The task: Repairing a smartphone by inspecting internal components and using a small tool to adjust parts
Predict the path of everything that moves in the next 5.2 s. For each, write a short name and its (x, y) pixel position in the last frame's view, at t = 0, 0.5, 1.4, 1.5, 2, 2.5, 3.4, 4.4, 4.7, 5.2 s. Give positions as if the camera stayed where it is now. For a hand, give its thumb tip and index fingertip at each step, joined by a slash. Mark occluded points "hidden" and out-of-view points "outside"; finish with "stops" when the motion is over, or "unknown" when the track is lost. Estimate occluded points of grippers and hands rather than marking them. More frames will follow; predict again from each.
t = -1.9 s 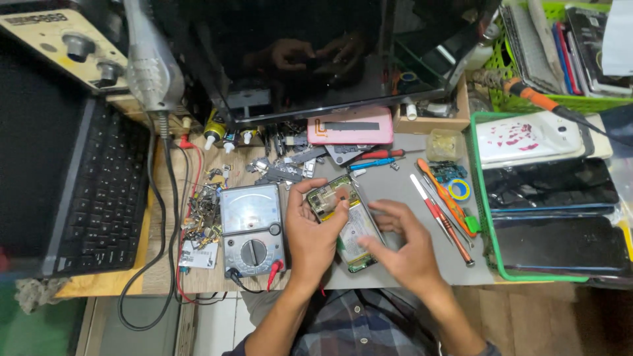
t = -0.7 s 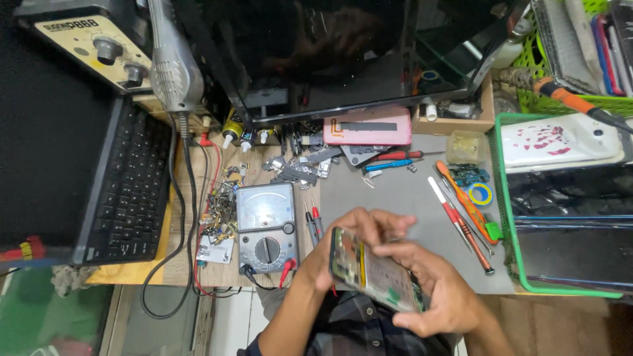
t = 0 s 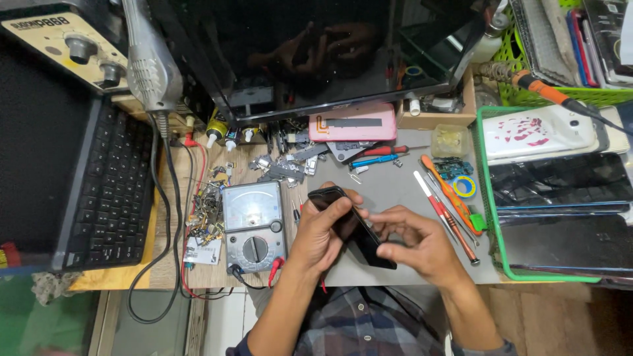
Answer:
left hand: (351, 201)/(341, 202) (372, 201)/(360, 203) (377, 204)/(360, 205) (377, 203)/(361, 204) stops
right hand: (376, 254)/(372, 218) (384, 232)/(381, 226) stops

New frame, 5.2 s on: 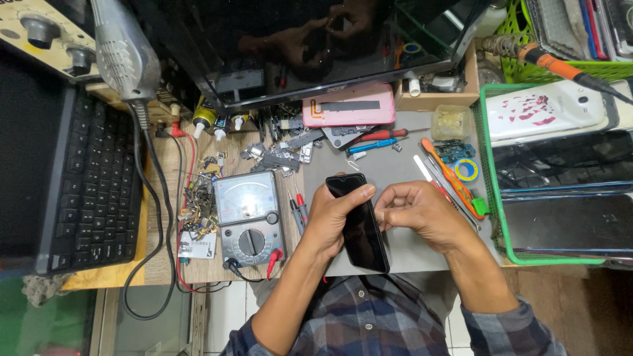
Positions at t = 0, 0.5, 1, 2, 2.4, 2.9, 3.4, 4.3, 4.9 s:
red-handled metal pry tool: (436, 186) (436, 186) (436, 186) (436, 186) (436, 186) (435, 186) (427, 193) (434, 217) (411, 205)
left hand: (376, 189)/(355, 193) (378, 188)/(357, 192) (376, 189)/(354, 193) (377, 189)/(355, 193) (375, 189)/(354, 193) (365, 190)/(346, 191) (364, 188)/(347, 191) (360, 189)/(346, 193) (358, 188)/(350, 192)
right hand: (379, 219)/(377, 212) (379, 220)/(377, 212) (380, 220)/(377, 213) (381, 219)/(378, 212) (379, 219)/(378, 212) (435, 194)/(438, 185) (422, 195)/(425, 187) (431, 205)/(419, 185) (385, 210)/(384, 205)

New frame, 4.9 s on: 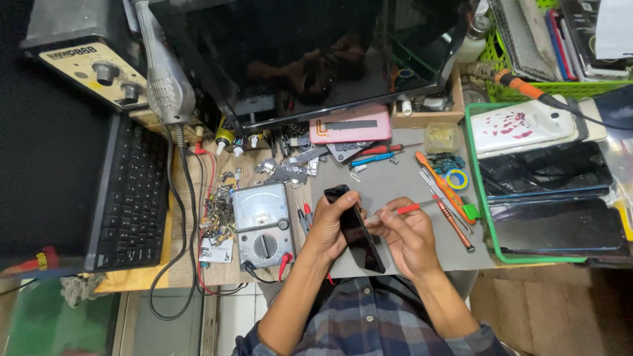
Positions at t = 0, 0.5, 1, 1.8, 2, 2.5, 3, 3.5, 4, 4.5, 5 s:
black smartphone with open back: (355, 228) (355, 230) (356, 230) (353, 225) (354, 225) (354, 225) (354, 225) (354, 226) (352, 226) (340, 226) (333, 226)
red-handled metal pry tool: (408, 209) (405, 209) (403, 209) (398, 205) stops
left hand: (361, 194)/(353, 199) (360, 195)/(350, 199) (361, 195)/(350, 199) (363, 191)/(347, 197) (363, 192)/(348, 198) (363, 193)/(349, 199) (363, 193)/(351, 199) (363, 193)/(350, 199) (360, 193)/(344, 199) (350, 191)/(334, 202) (344, 190)/(326, 205)

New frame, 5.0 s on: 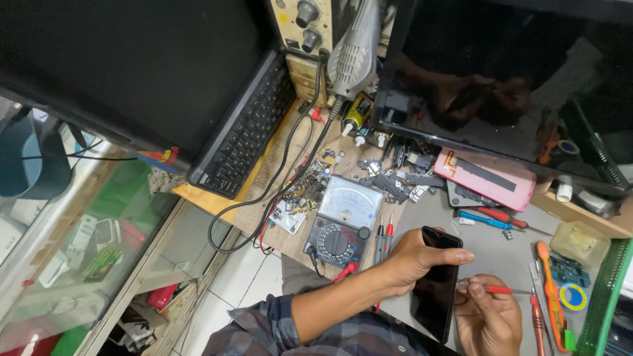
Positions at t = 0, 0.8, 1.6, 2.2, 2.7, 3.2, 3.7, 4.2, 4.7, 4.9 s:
black smartphone with open back: (436, 284) (440, 284) (439, 280) (446, 284) (450, 288) (442, 281) stops
left hand: (472, 257)/(437, 257) (471, 256)/(445, 251) (467, 256)/(450, 253) (474, 257)/(452, 253) (481, 258)/(456, 253) (468, 251)/(450, 248) (482, 250)/(462, 249) (479, 252)/(460, 251) (472, 253)/(454, 253) (472, 253)/(453, 252)

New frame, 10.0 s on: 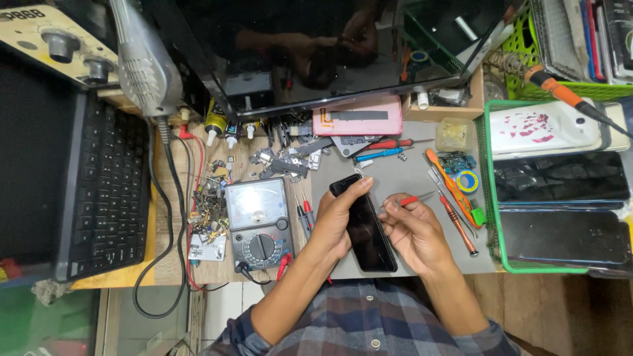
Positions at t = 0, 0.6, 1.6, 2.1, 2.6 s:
black smartphone with open back: (364, 224) (365, 222) (380, 230) (378, 233) (376, 234)
red-handled metal pry tool: (407, 201) (407, 198) (413, 200) (416, 203) (424, 209)
left hand: (372, 183)/(361, 191) (373, 176)/(363, 185) (395, 177)/(381, 188) (394, 183)/(377, 193) (386, 187)/(374, 202)
right hand: (392, 205)/(387, 202) (394, 201)/(388, 198) (404, 204)/(397, 201) (402, 207)/(396, 203) (402, 214)/(403, 214)

